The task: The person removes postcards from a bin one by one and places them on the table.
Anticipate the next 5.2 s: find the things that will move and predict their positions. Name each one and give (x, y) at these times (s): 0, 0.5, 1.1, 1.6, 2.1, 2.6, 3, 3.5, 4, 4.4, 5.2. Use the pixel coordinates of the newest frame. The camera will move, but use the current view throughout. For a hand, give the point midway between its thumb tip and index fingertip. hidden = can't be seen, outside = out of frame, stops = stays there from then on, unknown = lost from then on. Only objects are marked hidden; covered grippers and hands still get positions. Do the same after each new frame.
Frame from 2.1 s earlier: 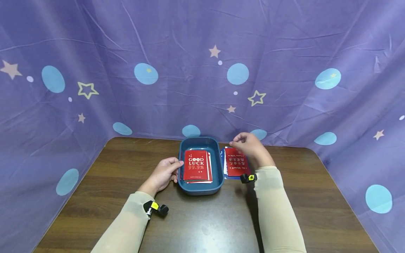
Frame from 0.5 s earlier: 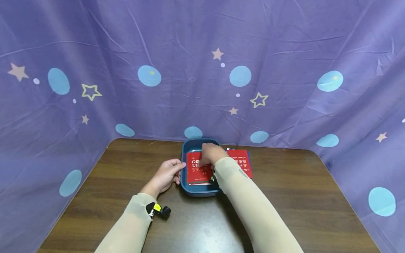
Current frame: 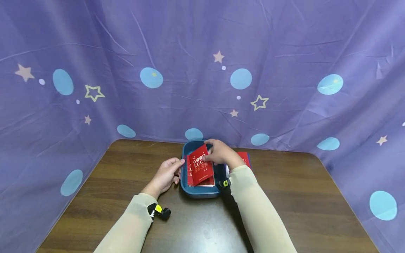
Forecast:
red GOOD LUCK postcard: (201, 165) (207, 165) (207, 166) (209, 166) (233, 158) (243, 165) (241, 171) (240, 173) stops
right hand: (199, 151) (205, 150) (205, 150) (209, 149) (234, 145) (244, 154) (243, 161) (243, 163) (242, 156) (231, 150) (196, 158)

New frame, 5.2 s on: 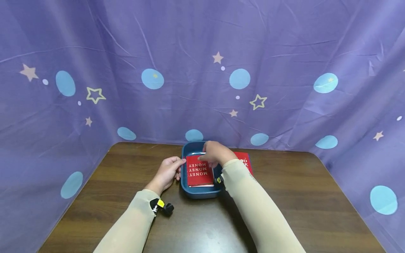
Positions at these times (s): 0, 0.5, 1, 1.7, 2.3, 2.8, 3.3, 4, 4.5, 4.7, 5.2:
red MONEY postcard: (199, 170) (201, 170) (203, 165) (223, 155) (241, 156) (243, 164) (243, 165) (239, 164) stops
right hand: (197, 158) (195, 163) (199, 153) (220, 151) (239, 154) (242, 162) (243, 163) (241, 147) (223, 144) (207, 151) (195, 167)

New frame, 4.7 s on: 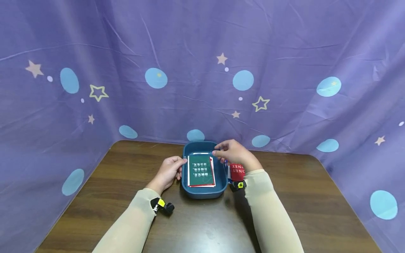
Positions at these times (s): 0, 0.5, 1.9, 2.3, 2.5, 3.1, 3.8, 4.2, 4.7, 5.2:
green postcard with white text: (201, 170) (201, 170) (210, 162) (218, 154) (227, 150) (245, 159) (244, 166) stops
right hand: (209, 151) (196, 167) (206, 151) (216, 144) (226, 142) (243, 154) (243, 165) (244, 164) (235, 152) (205, 154)

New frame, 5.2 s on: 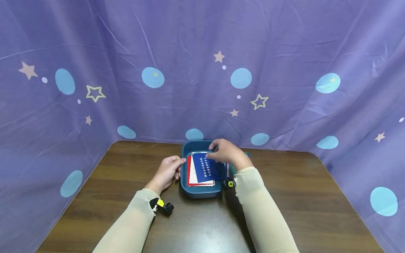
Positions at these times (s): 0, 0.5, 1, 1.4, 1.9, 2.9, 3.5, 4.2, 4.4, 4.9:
blue postcard with white text: (206, 167) (206, 167) (205, 168) (202, 164) (206, 156) (239, 150) (242, 164) stops
right hand: (204, 153) (195, 162) (194, 162) (198, 157) (204, 147) (240, 148) (242, 162) (243, 161) (241, 156) (228, 150)

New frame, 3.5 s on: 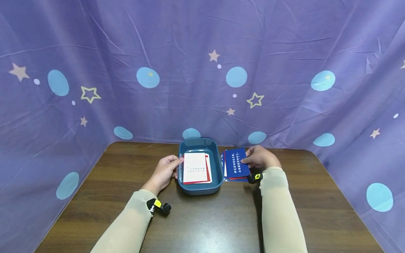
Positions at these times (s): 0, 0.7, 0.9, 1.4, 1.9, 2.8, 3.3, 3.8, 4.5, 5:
white postcard with small text: (196, 167) (196, 167) (196, 167) (196, 167) (196, 167) (191, 167) (195, 167) (198, 166) (197, 166) (201, 156)
right hand: (239, 161) (240, 160) (238, 155) (225, 149) (211, 150) (191, 156) (192, 160) (191, 162) (192, 155) (200, 148)

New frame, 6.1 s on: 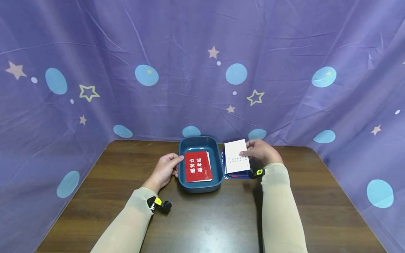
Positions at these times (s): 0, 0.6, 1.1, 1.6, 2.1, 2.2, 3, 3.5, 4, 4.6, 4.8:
red postcard with large Chinese characters: (197, 167) (197, 167) (197, 167) (197, 167) (197, 167) (197, 167) (197, 167) (198, 164) (206, 153) (222, 148) (228, 147)
right hand: (237, 153) (240, 161) (239, 153) (225, 144) (200, 147) (196, 148) (192, 160) (195, 156) (205, 142) (223, 145) (230, 146)

